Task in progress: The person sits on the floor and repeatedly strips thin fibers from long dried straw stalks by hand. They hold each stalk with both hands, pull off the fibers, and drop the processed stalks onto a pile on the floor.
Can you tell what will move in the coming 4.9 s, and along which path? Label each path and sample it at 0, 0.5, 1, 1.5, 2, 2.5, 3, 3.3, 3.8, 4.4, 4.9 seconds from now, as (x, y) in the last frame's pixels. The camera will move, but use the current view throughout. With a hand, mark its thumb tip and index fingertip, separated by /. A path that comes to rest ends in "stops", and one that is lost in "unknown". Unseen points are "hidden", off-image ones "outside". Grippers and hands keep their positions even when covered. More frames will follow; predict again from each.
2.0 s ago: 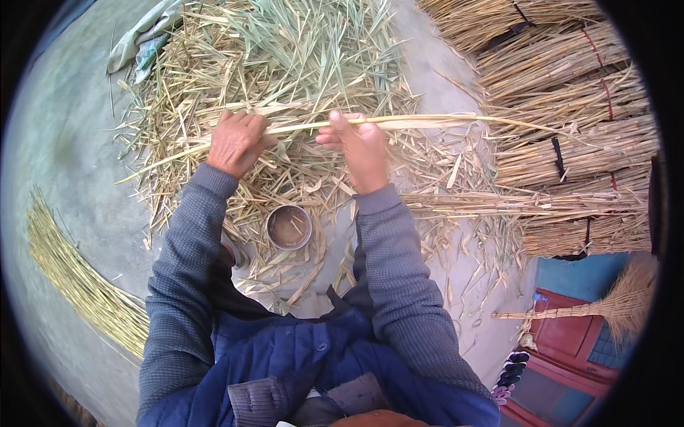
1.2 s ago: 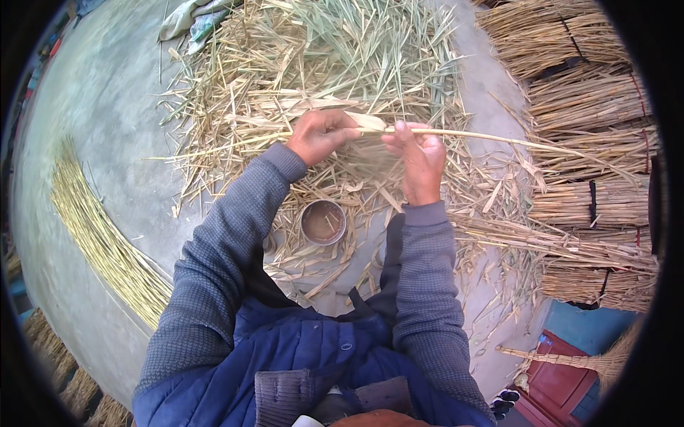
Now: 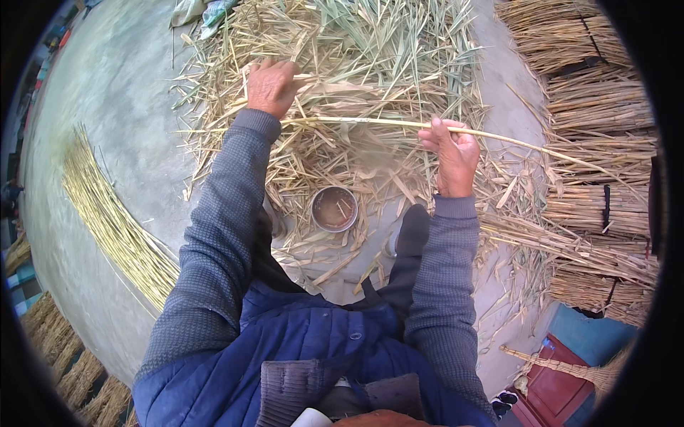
long dried straw stalk: (406, 124) (410, 116) (456, 114) (472, 127) (406, 119) (404, 119) (400, 121) (404, 114) (453, 127) (411, 123) (383, 117)
left hand: (304, 83)/(294, 76) (300, 113)/(293, 107) (340, 122)/(336, 115) (346, 93)/(346, 93) (351, 122)/(351, 112) (326, 83)/(324, 82) (309, 82)/(294, 68) (365, 118)/(361, 108) (366, 120)/(365, 110) (370, 133)/(366, 114) (297, 66)/(287, 60)
right hand: (438, 119)/(440, 121) (475, 116)/(472, 120) (420, 108)/(414, 112) (416, 114)/(413, 118) (439, 116)/(436, 116) (445, 117)/(442, 118) (451, 118)/(449, 119) (430, 109)/(424, 110) (400, 107)/(393, 115) (424, 116)/(417, 123) (441, 113)/(435, 118)

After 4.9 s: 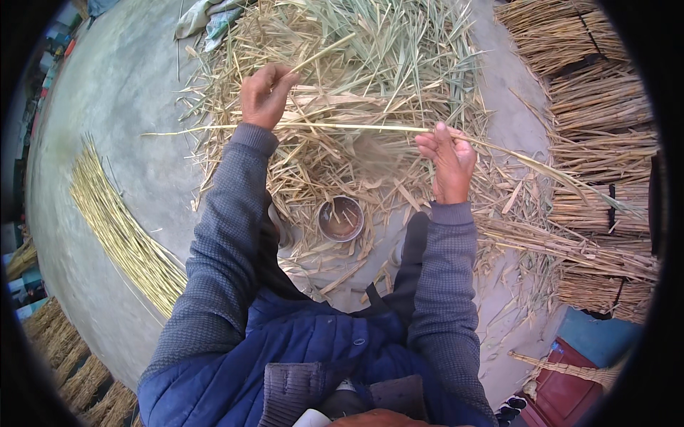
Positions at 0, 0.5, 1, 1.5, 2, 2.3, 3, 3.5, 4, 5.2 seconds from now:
long dried straw stalk: (385, 128) (387, 120) (384, 129) (389, 126) (384, 130) (374, 130) (375, 115) (380, 122) (367, 119) (368, 128)
left hand: (298, 80)/(289, 74) (325, 120)/(320, 115) (367, 133)/(360, 127) (373, 140)/(365, 129) (380, 135)/(373, 126) (342, 106)/(337, 105) (330, 118)/(322, 110) (380, 131)/(378, 120) (334, 93)/(323, 75) (364, 87)/(359, 87)
right hand: (441, 123)/(435, 127) (444, 121)/(437, 126) (422, 126)/(417, 124) (426, 126)/(424, 126) (421, 131)/(418, 127) (428, 130)/(426, 126) (457, 126)/(454, 124) (413, 121)/(412, 123) (424, 124)/(423, 123) (431, 131)/(427, 125)

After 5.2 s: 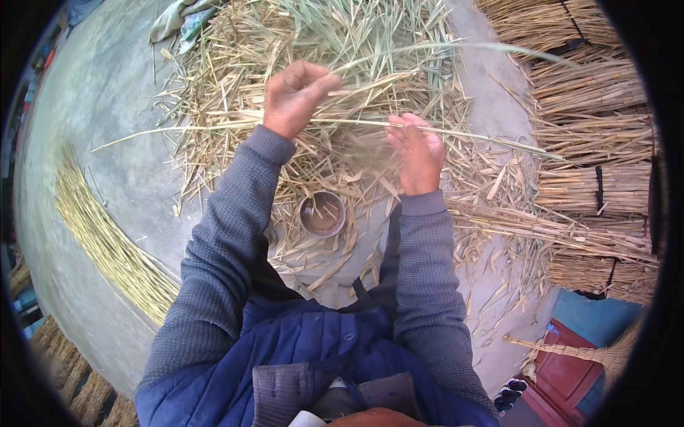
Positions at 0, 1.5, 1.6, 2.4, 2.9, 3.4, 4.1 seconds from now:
long dried straw stalk: (342, 121) (327, 118) (325, 114) (239, 119) (132, 183) (141, 300) hidden
left hand: (335, 79)/(330, 79) (299, 73)/(287, 66) (320, 103)/(310, 93) (319, 123)/(312, 120) (194, 182)/(192, 182) (165, 327)/(162, 317) (278, 207)/(276, 191)
right hand: (407, 121)/(404, 115) (418, 121)/(417, 120) (421, 119)/(419, 117) (399, 137)/(401, 134) (382, 128)/(387, 122) (407, 101)/(417, 82) (312, 213)/(330, 204)

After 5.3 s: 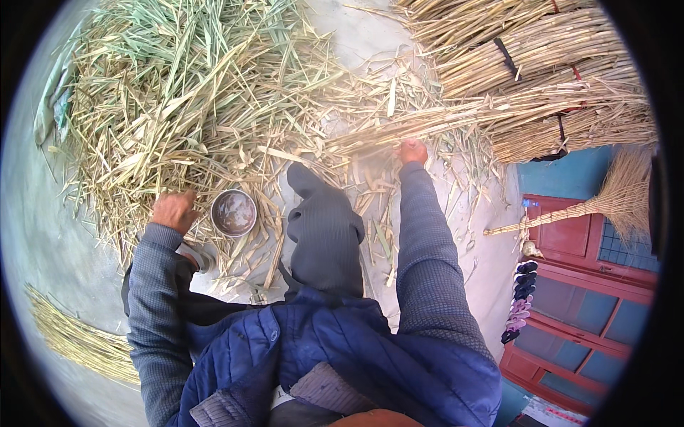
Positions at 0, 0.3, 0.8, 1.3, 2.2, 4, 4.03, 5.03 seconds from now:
long dried straw stalk: hidden hidden (454, 125) (363, 76) (248, 73) (238, 80) stops
left hand: (197, 215)/(187, 203) (205, 210)/(199, 197) (209, 208)/(199, 199) (207, 166)/(193, 149) (141, 144)/(137, 137) (153, 149)/(149, 149) (153, 149)/(149, 149) (156, 142)/(149, 143)
right hand: (401, 141)/(401, 142) (415, 137)/(419, 137) (426, 133)/(429, 136) (393, 61)/(395, 59) (225, 80)/(231, 72) (211, 83)/(216, 80) (212, 84)/(217, 80) (243, 100)/(245, 85)

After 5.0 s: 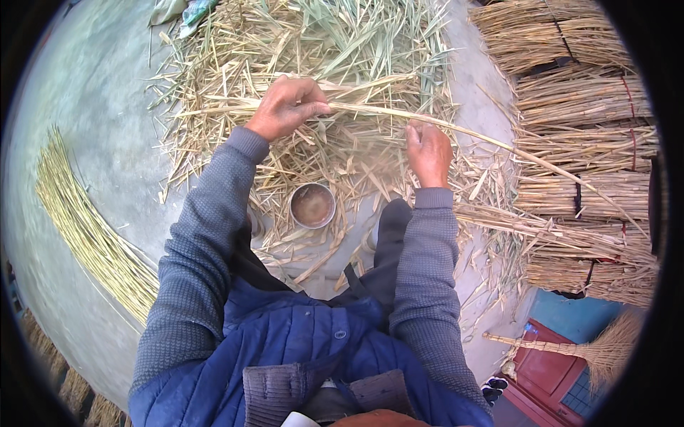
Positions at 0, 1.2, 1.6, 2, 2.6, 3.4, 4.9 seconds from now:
long dried straw stalk: (427, 120) (427, 126) (438, 115) (412, 107) (393, 111) (370, 105) (384, 106)
left hand: (329, 112)/(320, 107) (359, 130)/(357, 117) (322, 91)/(320, 91) (305, 123)/(292, 120) (330, 123)/(323, 111) (312, 105)/(307, 100) (298, 91)/(289, 82)
right hand: (407, 130)/(414, 120) (393, 119)/(390, 112) (366, 122)/(363, 116) (414, 102)/(410, 96) (368, 103)/(368, 105) (391, 99)/(385, 102) (404, 107)/(404, 100)

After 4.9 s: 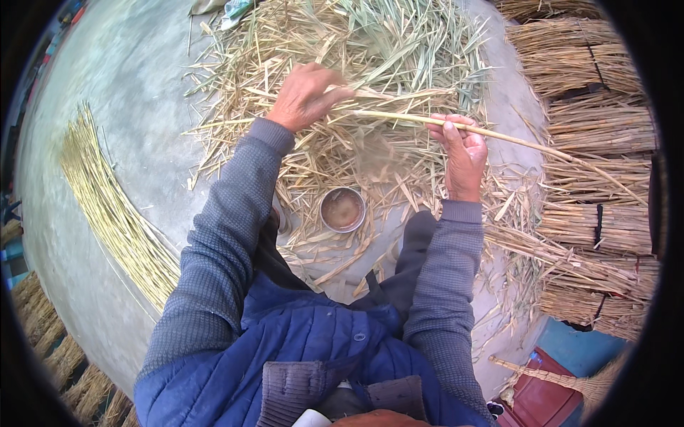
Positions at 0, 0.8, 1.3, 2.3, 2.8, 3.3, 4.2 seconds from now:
long dried straw stalk: (427, 120) (420, 123) (432, 125) (446, 128) (441, 125) (438, 125) (427, 122)
left hand: (345, 96)/(336, 85) (401, 135)/(399, 116) (324, 62)/(311, 54) (314, 51)/(311, 50) (377, 110)/(373, 102) (405, 130)/(406, 117) (384, 119)/(379, 110)
right hand: (447, 122)/(447, 116) (436, 120)/(432, 118) (458, 124)/(453, 125) (469, 131)/(466, 129) (454, 127)/(451, 123) (459, 127)/(455, 123) (469, 128)/(466, 126)

